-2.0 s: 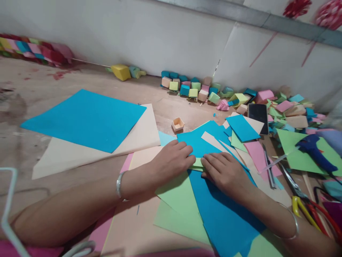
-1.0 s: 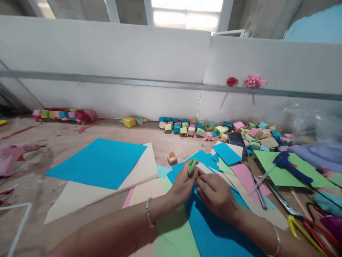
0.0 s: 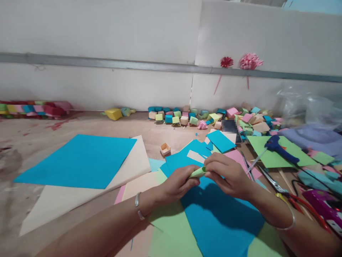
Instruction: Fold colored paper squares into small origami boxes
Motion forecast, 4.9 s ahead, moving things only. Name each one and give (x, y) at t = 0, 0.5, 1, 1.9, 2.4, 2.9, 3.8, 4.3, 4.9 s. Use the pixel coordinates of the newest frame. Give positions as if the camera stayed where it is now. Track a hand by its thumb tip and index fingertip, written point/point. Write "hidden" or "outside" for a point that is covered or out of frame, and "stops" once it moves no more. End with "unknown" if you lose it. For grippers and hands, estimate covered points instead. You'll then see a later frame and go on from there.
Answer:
small folded light green paper: (197, 173) (202, 173) (200, 176) (199, 177) (198, 180) (194, 192) (190, 160) (198, 168) (201, 186)
left hand: (200, 181)/(201, 183) (200, 176)/(205, 180) (202, 178)/(198, 181) (196, 174)/(195, 179) (197, 175)/(197, 181) (199, 176)/(197, 182) (199, 170)/(199, 168) (194, 174)/(197, 178) (194, 194)/(202, 196)
right hand: (208, 174)/(206, 178) (213, 168)/(212, 175) (205, 180)/(205, 184) (203, 179)/(203, 178) (204, 179)/(205, 181) (202, 181)/(202, 185) (197, 175)/(202, 174) (215, 169)/(208, 166) (214, 178)/(206, 176)

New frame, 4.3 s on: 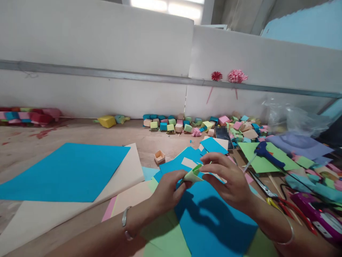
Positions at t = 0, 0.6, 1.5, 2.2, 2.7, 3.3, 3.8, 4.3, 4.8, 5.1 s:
small folded light green paper: (193, 175) (195, 194) (199, 192) (193, 175) (191, 179) (193, 184) (193, 187) (192, 185) (192, 189) (190, 204)
left hand: (189, 182)/(192, 186) (189, 203)/(197, 204) (199, 200)/(193, 208) (190, 182)/(192, 184) (190, 184)/(191, 187) (193, 189)/(197, 180) (191, 189)/(198, 188) (191, 185)/(197, 184) (195, 187)/(193, 188) (196, 180)/(193, 186)
right hand: (208, 176)/(201, 173) (208, 185)/(200, 183) (213, 183)/(204, 185) (204, 179)/(203, 174) (207, 182)/(202, 184) (207, 190)/(198, 189) (217, 210)/(198, 197) (205, 190)/(199, 186) (202, 187)/(200, 188) (198, 181)/(202, 184)

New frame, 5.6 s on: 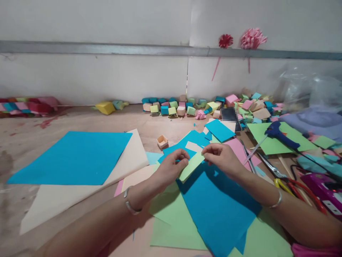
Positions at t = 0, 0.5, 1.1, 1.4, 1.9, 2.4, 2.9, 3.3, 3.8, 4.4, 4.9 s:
small folded light green paper: (192, 166) (195, 154) (193, 165) (192, 168) (194, 165) (194, 165) (193, 165) (194, 166) (194, 165) (192, 163) (187, 166)
left hand: (191, 158)/(189, 161) (188, 160)/(190, 159) (186, 162)/(187, 166) (185, 164)/(185, 164) (184, 172)/(185, 171) (184, 173)/(186, 174) (183, 176)/(182, 180) (181, 178)/(179, 181) (180, 177)/(178, 179) (194, 189)/(193, 171) (196, 206)/(177, 175)
right hand: (204, 155)/(203, 155) (204, 150)/(203, 152) (204, 159)/(203, 164) (203, 162)/(204, 166) (200, 161)/(204, 163) (203, 166)/(202, 169) (205, 166)/(203, 171) (204, 174)/(192, 167) (219, 179)/(217, 183) (206, 176)/(194, 166) (207, 174)/(196, 165)

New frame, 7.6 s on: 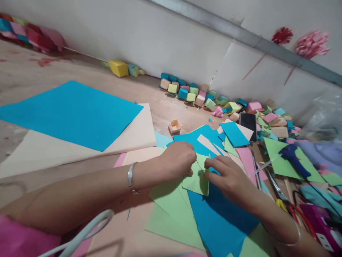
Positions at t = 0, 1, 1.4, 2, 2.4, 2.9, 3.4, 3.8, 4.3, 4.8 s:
small folded light green paper: (197, 176) (202, 175) (203, 170) (209, 171) (208, 173) (206, 173) (208, 170) (209, 171) (209, 172) (207, 179)
left hand: (190, 170)/(184, 167) (194, 178)/(194, 181) (193, 192)/(192, 187) (202, 177)/(195, 180) (204, 176)/(194, 179) (201, 174)/(192, 176) (202, 172)/(194, 170) (200, 172)/(197, 169) (202, 173)/(209, 156) (196, 173)/(200, 177)
right hand: (211, 174)/(207, 178) (212, 190)/(205, 176) (212, 191)/(206, 182) (218, 180)/(219, 187) (219, 182)/(219, 186) (217, 179)/(217, 183) (217, 177)/(218, 182) (216, 179)/(219, 184) (216, 178)/(218, 162) (220, 180)/(215, 179)

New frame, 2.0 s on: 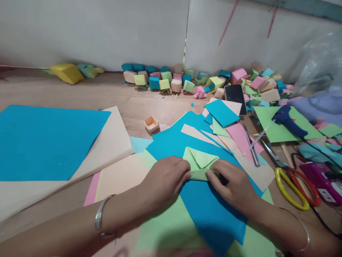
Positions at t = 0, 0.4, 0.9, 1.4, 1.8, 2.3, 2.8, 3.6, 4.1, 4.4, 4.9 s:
small folded light green paper: (199, 165) (197, 167) (197, 166) (198, 163) (199, 164) (199, 166) (198, 174) (201, 157) (137, 126) (162, 145) (168, 158)
left hand: (191, 174)/(185, 179) (192, 172)/(184, 177) (191, 170)/(182, 174) (191, 167)/(183, 168) (190, 168)/(185, 165) (191, 169)/(196, 148) (185, 171)/(190, 174) (180, 170)/(188, 148) (154, 135)/(160, 127) (170, 156)/(180, 158) (176, 161)/(183, 173)
right hand: (210, 172)/(212, 178) (211, 173)/(212, 177) (209, 171)/(210, 174) (208, 168)/(211, 172) (208, 169)/(213, 173) (208, 169)/(207, 152) (212, 170)/(207, 170) (218, 172)/(215, 165) (156, 161)/(151, 157) (191, 141)/(169, 140) (180, 148)/(186, 147)

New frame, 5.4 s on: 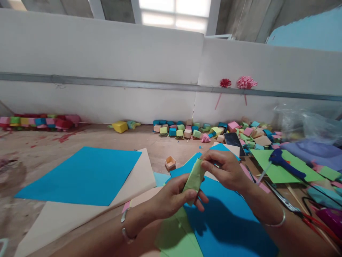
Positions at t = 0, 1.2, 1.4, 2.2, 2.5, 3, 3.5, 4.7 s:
small folded light green paper: (193, 181) (189, 184) (189, 184) (192, 178) (190, 177) (190, 177) (187, 190) (188, 199)
left hand: (200, 191)/(204, 182) (190, 178)/(190, 183) (190, 178)/(188, 183) (184, 180)/(187, 178) (185, 181)/(188, 183) (187, 179)/(188, 180) (192, 179)/(190, 181) (196, 176)/(194, 184)
right hand: (203, 162)/(203, 168) (197, 172)/(204, 180) (196, 174)/(203, 175) (193, 180)/(189, 175) (195, 180)/(189, 175) (193, 181)/(189, 179) (197, 178)/(192, 181) (193, 172)/(195, 177)

